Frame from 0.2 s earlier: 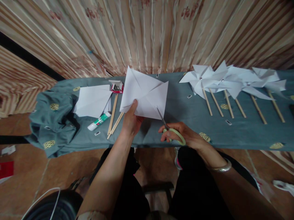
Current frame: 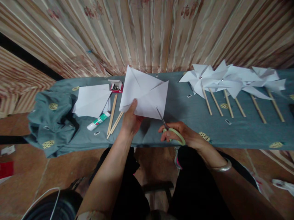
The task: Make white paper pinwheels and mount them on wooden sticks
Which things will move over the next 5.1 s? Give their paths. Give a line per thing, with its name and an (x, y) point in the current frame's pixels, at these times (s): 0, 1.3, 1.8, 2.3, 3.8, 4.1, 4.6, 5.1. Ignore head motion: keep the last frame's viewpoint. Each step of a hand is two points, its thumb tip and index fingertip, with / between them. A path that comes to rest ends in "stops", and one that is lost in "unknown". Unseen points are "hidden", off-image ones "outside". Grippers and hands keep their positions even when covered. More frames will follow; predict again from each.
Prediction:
white paper square with diagonal slits: (144, 94) (144, 95) (144, 95) (146, 96) (149, 98) (150, 98) stops
left hand: (136, 99)/(137, 94) (135, 99)/(138, 93) (135, 99)/(137, 93) (138, 100)/(140, 98) (142, 100)/(143, 99) (144, 102)/(144, 102) stops

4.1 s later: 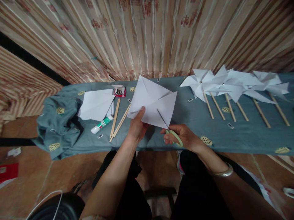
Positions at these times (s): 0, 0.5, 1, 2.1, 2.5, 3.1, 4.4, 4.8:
white paper square with diagonal slits: (152, 103) (153, 103) (154, 104) (153, 104) (143, 100) (148, 106) (150, 113) (148, 112)
green-handled scissors: (168, 129) (168, 129) (168, 129) (168, 130) (171, 134) (186, 114) (204, 125) (206, 128)
left hand: (146, 106)/(146, 106) (146, 107)/(148, 107) (146, 108)/(148, 108) (146, 108)/(147, 106) (135, 104)/(137, 99) (142, 108)/(142, 103) (160, 123)/(165, 125) (156, 114)/(161, 117)
right hand: (161, 138)/(162, 137) (161, 139)/(163, 137) (161, 138)/(162, 137) (160, 136)/(162, 138) (165, 143)/(167, 142) (185, 118)/(190, 108) (208, 133)/(208, 128) (174, 115)/(173, 111)

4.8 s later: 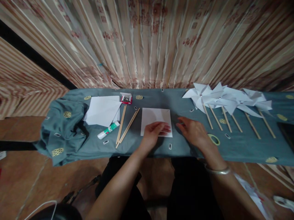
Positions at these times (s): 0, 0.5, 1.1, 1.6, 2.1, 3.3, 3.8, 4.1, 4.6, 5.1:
green and white glue stick: (109, 130) (109, 130) (109, 130) (109, 131) (111, 128) (168, 112) (161, 112) (160, 112) (159, 113) (158, 115)
left hand: (165, 123)/(168, 126) (153, 128)/(155, 122) (143, 121)/(146, 118) (107, 136)/(104, 131) (113, 133)/(110, 129) (156, 130)/(159, 123) (158, 132)/(158, 126) stops
right hand: (178, 124)/(176, 120) (164, 118)/(165, 112) (165, 118)/(165, 114) (169, 120)/(169, 116) (171, 117)/(169, 115) (162, 113)/(163, 114) (155, 113)/(159, 116) (154, 113)/(159, 116) (153, 115)/(157, 118) (153, 119)/(156, 119)

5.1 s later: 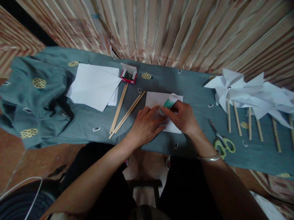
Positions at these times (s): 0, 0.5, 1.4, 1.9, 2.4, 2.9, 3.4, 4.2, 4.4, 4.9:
green and white glue stick: (169, 104) (169, 106) (173, 102) (172, 101) (169, 102) (176, 103) (193, 99) (168, 108) (166, 109) (144, 108)
left hand: (164, 128)/(165, 120) (164, 128)/(166, 120) (164, 129)/(166, 122) (165, 129)/(166, 121) (164, 129)/(166, 121) (165, 129)/(166, 121) (156, 119)/(162, 105) (153, 118)/(157, 104) (153, 118)/(158, 104) (139, 115)/(141, 105)
right hand: (161, 109)/(165, 110) (162, 113)/(164, 112) (166, 108)/(169, 108) (164, 105)/(167, 107) (162, 108)/(164, 108) (168, 108)/(173, 109) (189, 99)/(186, 97) (166, 113)/(168, 106) (164, 115)/(166, 107) (165, 114)/(164, 108)

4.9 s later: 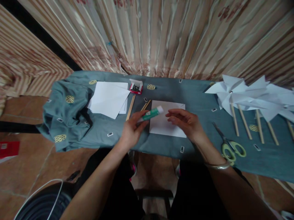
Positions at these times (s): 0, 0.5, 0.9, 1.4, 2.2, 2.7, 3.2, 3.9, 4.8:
green and white glue stick: (151, 114) (116, 121) (114, 121) stops
left hand: (147, 121)/(148, 112) (114, 126)/(114, 119) (145, 133)/(148, 128) (169, 134)/(169, 132) (168, 137)/(167, 139) (169, 139)/(173, 133) (169, 137)/(172, 133) (168, 136)/(173, 132) (168, 135)/(173, 130)
right hand: (169, 119)/(168, 113) (187, 119)/(184, 117) (187, 128)/(182, 121) (188, 129)/(178, 124) (178, 132)/(176, 132) (175, 130)/(174, 132) (176, 130)/(174, 129) (176, 129)/(169, 127) (174, 128)/(167, 125)

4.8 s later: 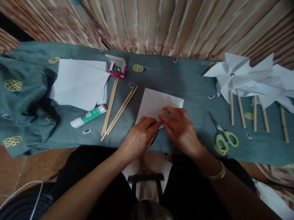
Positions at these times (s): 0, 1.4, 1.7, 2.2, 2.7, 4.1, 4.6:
right hand: (165, 121)/(157, 117) (177, 106)/(184, 99) (177, 106)/(183, 101) (180, 105)/(183, 103) (181, 105)/(180, 103) (166, 118)/(160, 115) (166, 121)/(158, 116)

